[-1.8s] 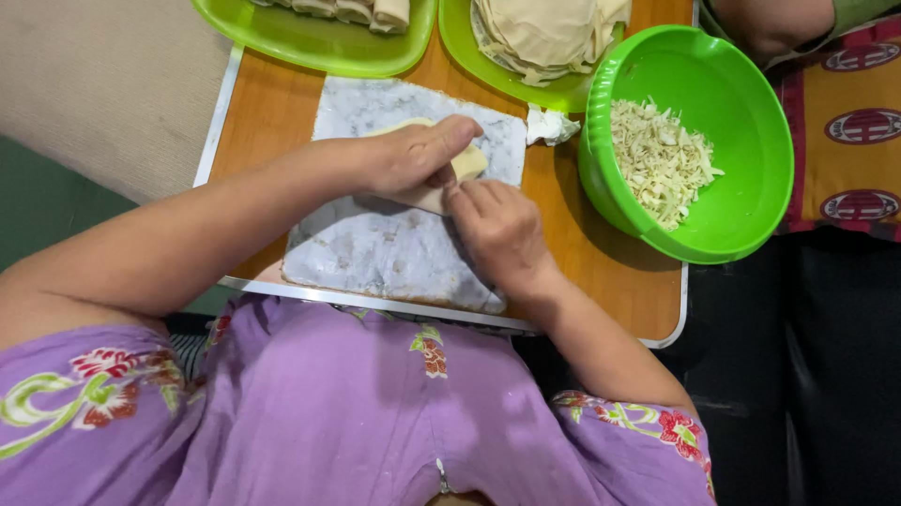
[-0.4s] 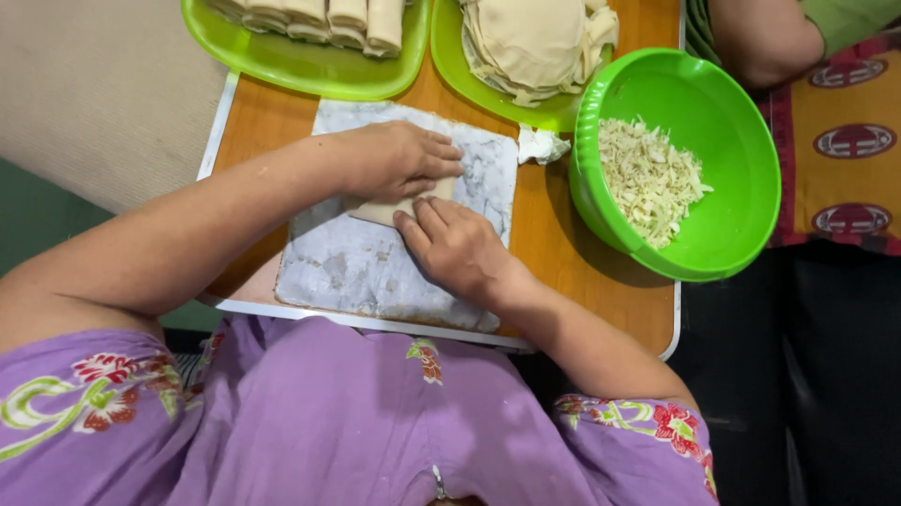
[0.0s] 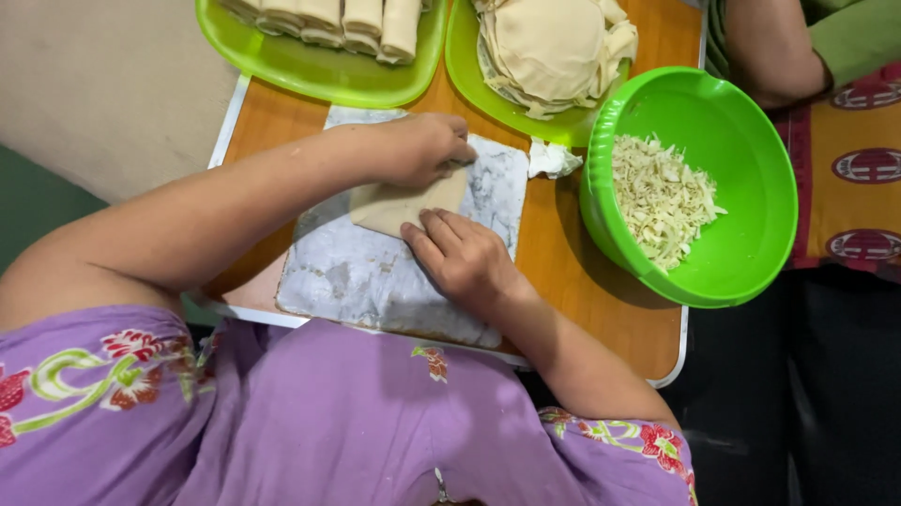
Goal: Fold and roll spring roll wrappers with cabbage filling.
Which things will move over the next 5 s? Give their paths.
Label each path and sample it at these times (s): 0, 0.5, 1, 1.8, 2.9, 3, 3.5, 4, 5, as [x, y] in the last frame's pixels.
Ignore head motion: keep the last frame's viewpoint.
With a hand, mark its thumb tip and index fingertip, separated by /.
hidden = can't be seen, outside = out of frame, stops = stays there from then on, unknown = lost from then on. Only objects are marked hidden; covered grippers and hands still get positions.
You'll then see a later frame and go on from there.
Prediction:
left hand: [450, 173]/[473, 161] [446, 170]/[478, 160] [437, 179]/[458, 178] [440, 176]/[464, 167] [405, 155]/[406, 139] [409, 156]/[413, 137] [409, 134]/[408, 124] [405, 133]/[400, 115] [366, 216]/[356, 210]
right hand: [423, 246]/[410, 224] [423, 243]/[411, 223] [420, 248]/[409, 228] [420, 249]/[408, 230] [411, 252]/[404, 229] [410, 252]/[405, 229] [412, 253]/[406, 229] [412, 252]/[408, 228] [383, 244]/[382, 214]

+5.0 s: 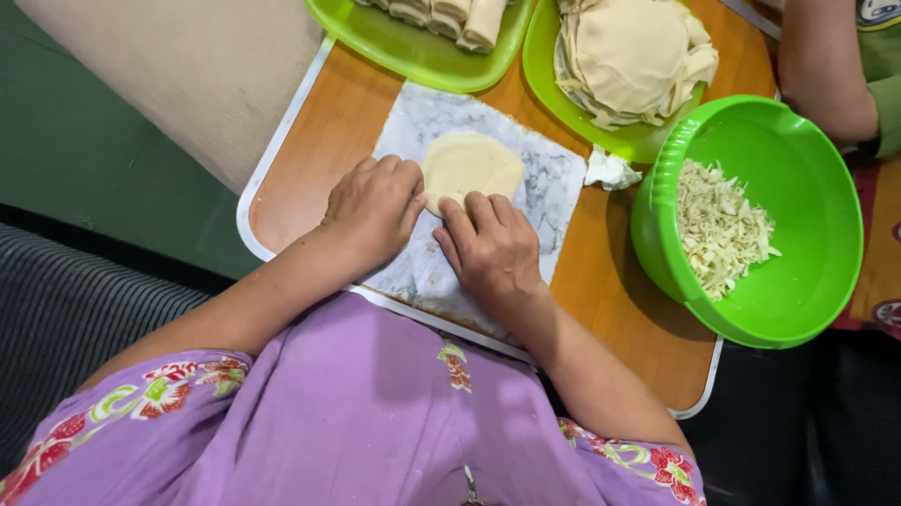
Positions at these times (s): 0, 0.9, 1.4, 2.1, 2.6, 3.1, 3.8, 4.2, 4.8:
pale spring roll wrapper / roll: [469, 171] [483, 173] [488, 173] [483, 180] [479, 183] [484, 179] [490, 197] stops
left hand: [423, 200]/[414, 193] [450, 209]/[455, 190] [454, 218]/[461, 206] [471, 254]/[475, 226] [468, 255]/[477, 223] [469, 254]/[484, 217] [481, 199]/[495, 188] [467, 223]/[480, 197] [469, 224]/[479, 202]
right hand: [437, 232]/[443, 203] [459, 228]/[461, 200] [489, 214]/[494, 176] [482, 165]/[500, 144] [480, 153]/[482, 130] [515, 127]/[509, 117] [507, 180]/[507, 171] [485, 232]/[505, 213] [497, 234]/[506, 224]

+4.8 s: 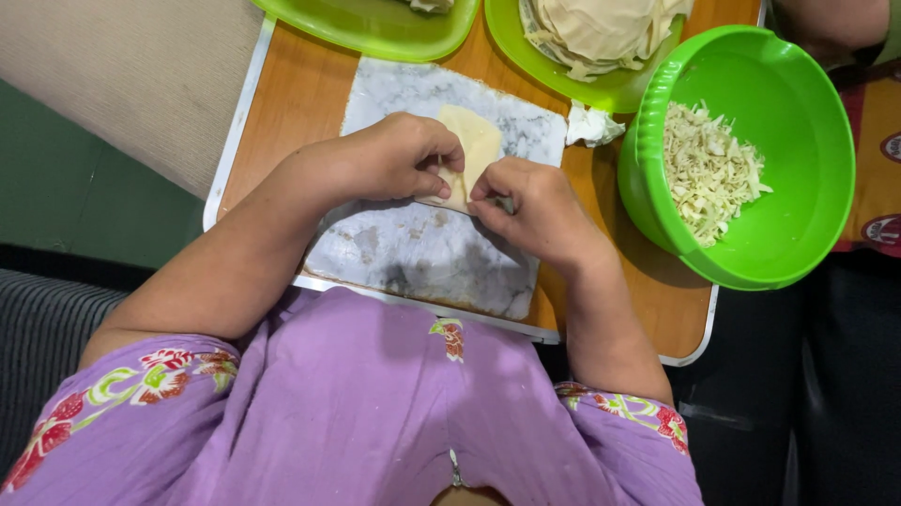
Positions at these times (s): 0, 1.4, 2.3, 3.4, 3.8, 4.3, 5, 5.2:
left hand: [445, 198]/[453, 174] [441, 150]/[447, 139] [430, 226]/[455, 194] [454, 156]/[455, 139] [456, 147]/[455, 136] [454, 148]/[455, 138] [454, 152]/[455, 140] [447, 156]/[448, 145]
right hand: [474, 207]/[481, 195] [488, 145]/[493, 139] [465, 231]/[465, 195] [488, 161]/[493, 141] [488, 156]/[493, 147] [486, 158]/[488, 150] [484, 171]/[484, 161] [465, 196]/[475, 167]

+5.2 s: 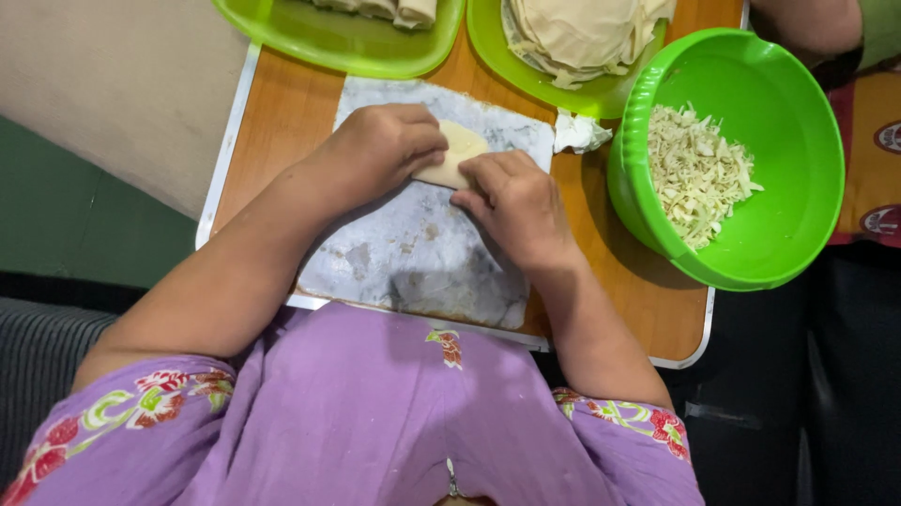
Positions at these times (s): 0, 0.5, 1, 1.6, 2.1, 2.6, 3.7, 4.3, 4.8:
left hand: [437, 162]/[437, 150] [431, 171]/[435, 163] [423, 189]/[429, 176] [430, 145]/[434, 140] [429, 150]/[445, 143] [443, 165]/[451, 135] [440, 167]/[451, 133] [425, 182]/[447, 128] [444, 186]/[462, 134]
right hand: [455, 201]/[464, 171] [463, 192]/[464, 160] [458, 201]/[456, 182] [474, 162]/[474, 152] [476, 162]/[467, 149] [473, 167]/[481, 129] [454, 200]/[471, 122] [450, 200]/[466, 122] [468, 166]/[469, 139]

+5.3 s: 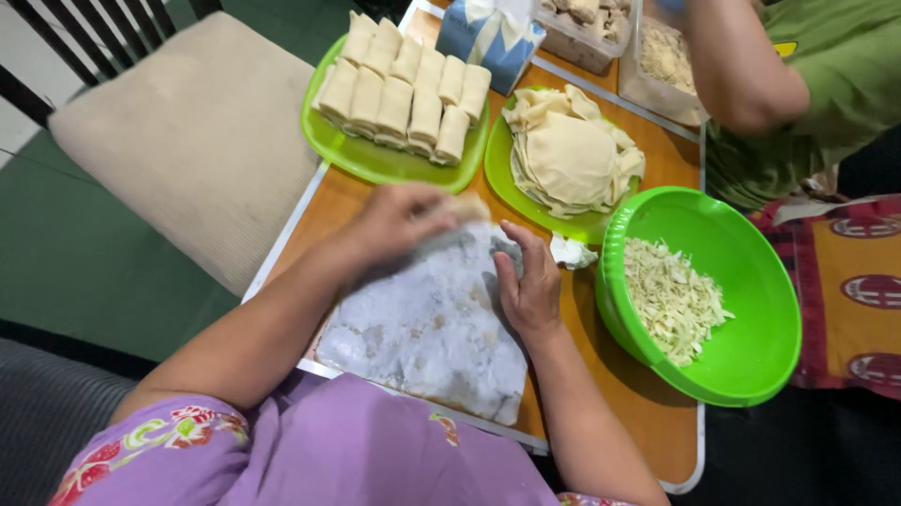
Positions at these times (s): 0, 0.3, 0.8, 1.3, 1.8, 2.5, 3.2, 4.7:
pale spring roll wrapper / roll: [456, 209] [360, 36] [350, 21] [368, 30] [370, 38] [348, 32] stops
left hand: [449, 225]/[452, 208] [359, 37]/[361, 49] [356, 14]/[350, 23] [378, 25]/[368, 31] [380, 34]/[360, 32] [367, 21]/outside [586, 193]/[608, 164] [585, 159]/[600, 154]

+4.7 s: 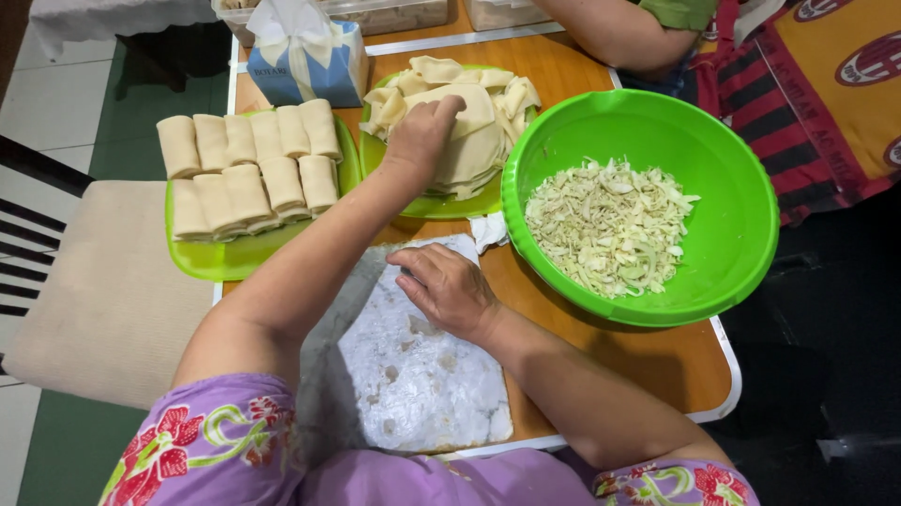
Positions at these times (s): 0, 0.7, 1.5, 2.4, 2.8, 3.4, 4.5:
round pale spring roll wrapper: [450, 131] [447, 126] [428, 109] [386, 55] [329, 114] [376, 304] [379, 276]
left hand: [447, 125]/[456, 112] [459, 134]/[453, 93] [423, 90]/[412, 76] [380, 60]/[364, 46] [324, 122]/[315, 89] [345, 247]/[333, 211] [351, 283]/[340, 263]
right hand: [398, 281]/[395, 260] [518, 55]/[519, 10] [438, 90]/[430, 60] [407, 33]/[406, 11] [372, 85]/[363, 70] [448, 284]/[460, 229] [373, 253]/[365, 249]

